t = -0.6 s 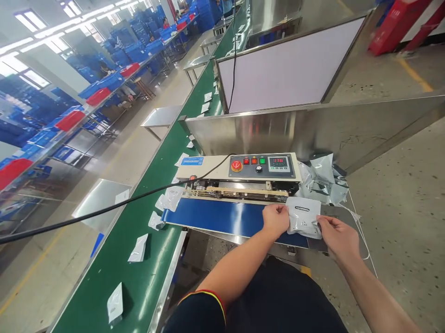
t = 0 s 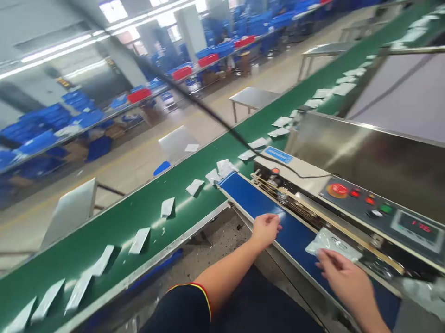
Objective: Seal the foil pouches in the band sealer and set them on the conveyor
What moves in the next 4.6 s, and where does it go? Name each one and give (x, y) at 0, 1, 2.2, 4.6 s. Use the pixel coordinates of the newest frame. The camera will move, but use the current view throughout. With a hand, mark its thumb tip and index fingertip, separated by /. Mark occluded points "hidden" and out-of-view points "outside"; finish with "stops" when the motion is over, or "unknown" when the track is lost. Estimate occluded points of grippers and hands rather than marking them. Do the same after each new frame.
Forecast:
white foil pouch: (168, 207) (166, 200) (158, 221) outside
white foil pouch: (213, 177) (228, 162) (194, 189) outside
left hand: (281, 216)/(281, 219) (174, 211)/(173, 212) (168, 230)/(170, 230) (401, 270)/(393, 277)
right hand: (319, 250)/(318, 253) (233, 163)/(237, 161) (199, 190)/(199, 187) outside/(418, 318)

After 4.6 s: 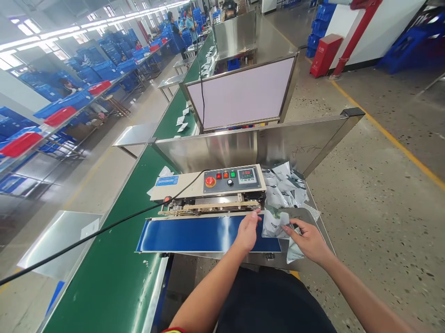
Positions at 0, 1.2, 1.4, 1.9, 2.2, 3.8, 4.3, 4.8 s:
white foil pouch: (275, 223) (217, 220) (217, 220) (217, 220) (217, 220) hidden hidden hidden
white foil pouch: (295, 250) (273, 235) (272, 225) (272, 221) (252, 221) (158, 227) hidden hidden
white foil pouch: hidden hidden hidden hidden hidden (111, 331) (125, 308) (135, 292)
left hand: (259, 210)/(264, 214) (258, 228)/(256, 221) (264, 221)/(272, 225) (261, 212)/(265, 220) (244, 217)/(240, 216) (169, 249)/(170, 247) unknown
right hand: (281, 224)/(280, 226) (268, 212)/(271, 209) (280, 210)/(276, 206) (279, 212)/(281, 218) unknown

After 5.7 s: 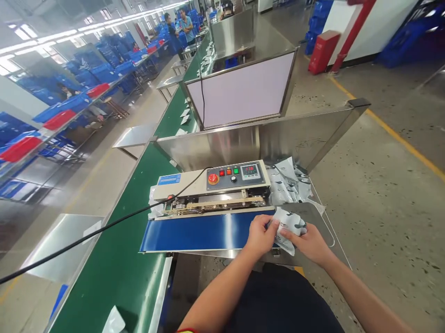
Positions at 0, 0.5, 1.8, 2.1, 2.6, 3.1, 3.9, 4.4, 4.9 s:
white foil pouch: (289, 225) (292, 216) (158, 218) (158, 218) (158, 218) (158, 218) hidden hidden hidden
white foil pouch: hidden (310, 221) (281, 218) (260, 216) (223, 220) (223, 220) (223, 220) hidden hidden
white foil pouch: hidden hidden hidden (280, 194) (291, 210) (288, 220) (245, 211) stops
white foil pouch: hidden hidden hidden hidden hidden hidden (135, 255) (133, 263) (144, 251)
left hand: (276, 218)/(278, 221) (273, 212)/(276, 224) (268, 211)/(272, 222) (248, 214)/(247, 214) (287, 209)/(283, 202) (273, 206)/(276, 219) (200, 247)/(202, 248) (154, 309)/(161, 305) outside
right hand: (279, 231)/(282, 227) (298, 215)/(304, 222) (289, 211)/(291, 215) (277, 195)/(279, 197) (298, 205)/(300, 209) (295, 210)/(296, 217) (246, 245)/(255, 246) (144, 256)/(150, 253) (154, 248)/(151, 242)

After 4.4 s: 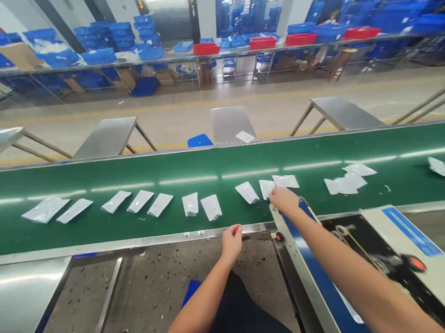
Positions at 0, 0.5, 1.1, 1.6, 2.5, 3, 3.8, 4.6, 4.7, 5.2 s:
white foil pouch: (211, 207) (211, 207) (191, 199) (197, 210) hidden outside outside outside outside outside
white foil pouch: (267, 189) (259, 183) (237, 196) (236, 207) outside outside hidden hidden hidden hidden
left hand: (243, 225)/(242, 226) (196, 221)/(192, 221) (190, 205)/(190, 207) (195, 210)/(192, 217) outside outside outside outside outside outside
right hand: (272, 194)/(273, 197) (264, 190)/(265, 184) (227, 213)/(230, 197) (242, 213)/(239, 202) outside outside outside outside outside unknown

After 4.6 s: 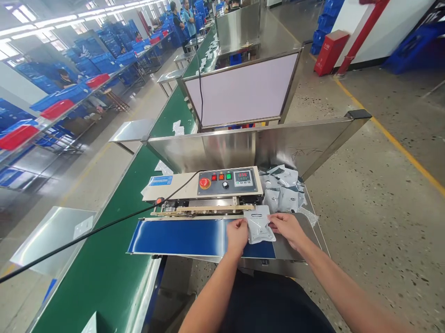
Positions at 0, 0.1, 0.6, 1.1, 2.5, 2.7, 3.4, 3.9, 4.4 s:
white foil pouch: (259, 225) (251, 224) (215, 226) (215, 226) hidden hidden hidden hidden hidden
white foil pouch: (287, 200) (287, 200) (282, 211) (277, 229) (174, 224) (174, 224) (174, 224) hidden hidden
white foil pouch: hidden hidden hidden hidden (284, 245) (283, 240) (242, 231) (205, 243) hidden
white foil pouch: hidden hidden hidden hidden hidden hidden hidden (111, 276) (130, 253)
left hand: (248, 216)/(251, 225) (239, 219)/(241, 224) (277, 219)/(274, 210) (265, 221)/(270, 232) (279, 226)/(276, 219) (276, 225)/(272, 217) (225, 223)/(232, 227) (147, 292)/(158, 292) outside
right hand: (265, 214)/(269, 220) (272, 207)/(275, 212) (292, 212)/(292, 216) (286, 219)/(287, 226) unknown

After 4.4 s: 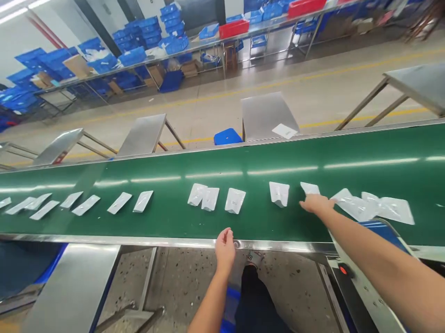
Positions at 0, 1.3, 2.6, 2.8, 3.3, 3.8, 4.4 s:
white foil pouch: (235, 200) (238, 219) hidden hidden hidden hidden outside
white foil pouch: (310, 190) (272, 206) hidden hidden hidden hidden hidden
left hand: (229, 228)/(230, 229) (234, 218)/(226, 226) unknown
right hand: (298, 198)/(307, 199) (271, 209)/(271, 212) unknown

